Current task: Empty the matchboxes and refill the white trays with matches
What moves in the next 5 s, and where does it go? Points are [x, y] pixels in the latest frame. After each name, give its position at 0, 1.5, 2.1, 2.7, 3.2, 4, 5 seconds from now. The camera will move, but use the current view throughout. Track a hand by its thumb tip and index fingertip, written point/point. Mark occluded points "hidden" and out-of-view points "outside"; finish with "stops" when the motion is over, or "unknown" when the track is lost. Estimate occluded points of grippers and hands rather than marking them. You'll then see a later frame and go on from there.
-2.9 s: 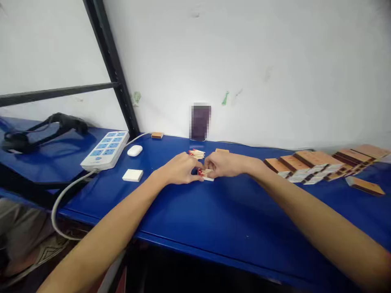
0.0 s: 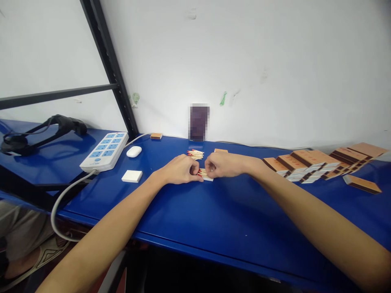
orange matchbox sleeve: hidden hidden [231, 164] [219, 173] [216, 171] [215, 163] [293, 158]
left hand: [204, 181]/[192, 176] [204, 179]/[199, 174] [200, 179]/[202, 170] [202, 177]/[200, 170] [202, 180]/[201, 172] [207, 176]/[201, 167] [169, 157]/[167, 154]
right hand: [211, 176]/[213, 178] [208, 174]/[210, 174] [232, 164]/[225, 159] [217, 177]/[219, 174] [216, 178]/[214, 171] [215, 168]/[207, 160] [282, 151]/[281, 142]

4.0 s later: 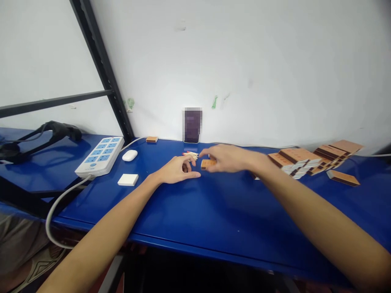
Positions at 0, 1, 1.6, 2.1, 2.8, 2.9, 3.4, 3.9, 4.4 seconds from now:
orange matchbox sleeve: [208, 164] [279, 156] stops
white matchbox tray: [128, 180] [128, 180] [162, 179] [194, 189] stops
pile of loose red-tipped matches: [191, 155] [191, 155] [191, 155] [191, 155] [187, 163] [187, 164] [190, 165] stops
left hand: [201, 176]/[195, 169] [164, 160]/[162, 157] [162, 185]/[168, 170] [201, 201]/[212, 181] [178, 151]/[180, 149] [179, 155]/[181, 152] [183, 169]/[184, 170] [183, 171]/[185, 171] [187, 172]/[185, 172]
right hand: [208, 169]/[201, 161] [269, 150]/[269, 142] [221, 152]/[224, 155] [211, 162]/[204, 153] [190, 166]/[183, 163] [191, 168]/[184, 164] [198, 169]/[193, 169] [197, 171]/[193, 173] [197, 172]/[193, 175]

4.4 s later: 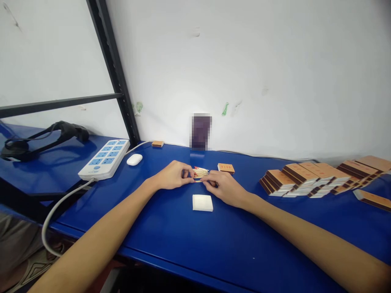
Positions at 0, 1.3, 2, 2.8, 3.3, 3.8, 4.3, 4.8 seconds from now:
right hand: [205, 182]/[200, 185] [206, 181]/[200, 180] [208, 178]/[202, 176] [207, 181]/[200, 181] [207, 179]/[200, 177] [206, 183]/[199, 184] [206, 181]/[202, 185] [207, 178]/[202, 178]

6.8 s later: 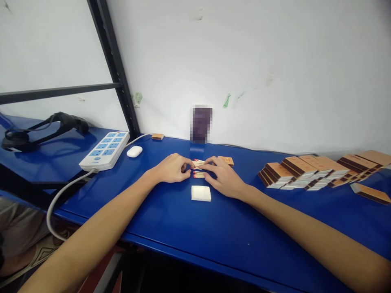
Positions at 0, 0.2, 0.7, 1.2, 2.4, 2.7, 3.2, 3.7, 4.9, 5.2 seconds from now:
left hand: [188, 173]/[194, 171] [189, 173]/[195, 173] [194, 170]/[197, 171] [198, 167]/[196, 171] [193, 170]/[199, 172] [200, 176]/[198, 174] [201, 179]/[197, 176] [196, 175]/[192, 176] stops
right hand: [205, 173]/[197, 169] [205, 173]/[197, 169] [205, 173]/[197, 170] [204, 173]/[197, 169] [205, 172]/[202, 175] [204, 173]/[202, 176] [203, 178]/[200, 179] [203, 176]/[203, 179] [205, 175]/[206, 176] [205, 176]/[207, 178]

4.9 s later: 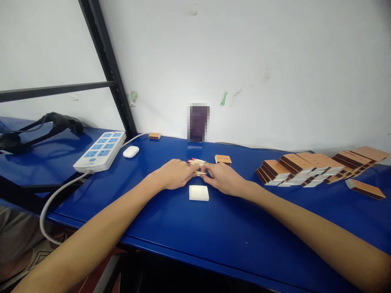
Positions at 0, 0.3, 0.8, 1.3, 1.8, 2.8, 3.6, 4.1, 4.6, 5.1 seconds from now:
bunch of red-tipped matches: [200, 173] [200, 173] [201, 175] [199, 190] stops
left hand: [196, 174]/[196, 171] [196, 174]/[194, 172] [199, 177]/[191, 181] [196, 194]/[191, 195] [194, 200]/[194, 195] [199, 195]/[197, 189] [188, 168]/[191, 169] [192, 166]/[192, 170] [183, 161]/[190, 165] [187, 162]/[190, 162]
right hand: [203, 175]/[203, 176] [203, 175]/[205, 177] [202, 178]/[208, 182] [204, 194]/[211, 200] [204, 193]/[209, 200] [211, 168]/[208, 172] [204, 170]/[202, 173] [204, 171]/[198, 169] [205, 171]/[197, 172] [203, 172]/[197, 172]

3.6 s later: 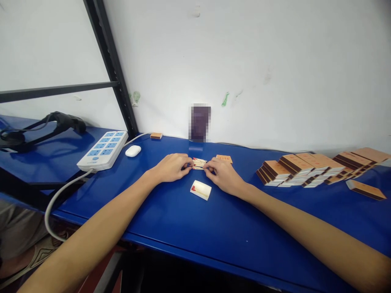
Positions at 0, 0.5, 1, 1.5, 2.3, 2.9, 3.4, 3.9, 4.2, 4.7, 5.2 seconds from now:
left hand: [190, 167]/[192, 168] [194, 166]/[194, 169] [185, 160]/[192, 164] [188, 162]/[192, 161] [188, 167]/[192, 168] [188, 169]/[195, 169] [189, 171]/[194, 172] [186, 167]/[195, 166] [187, 168]/[195, 167] [190, 171]/[197, 173] [188, 169]/[200, 165]

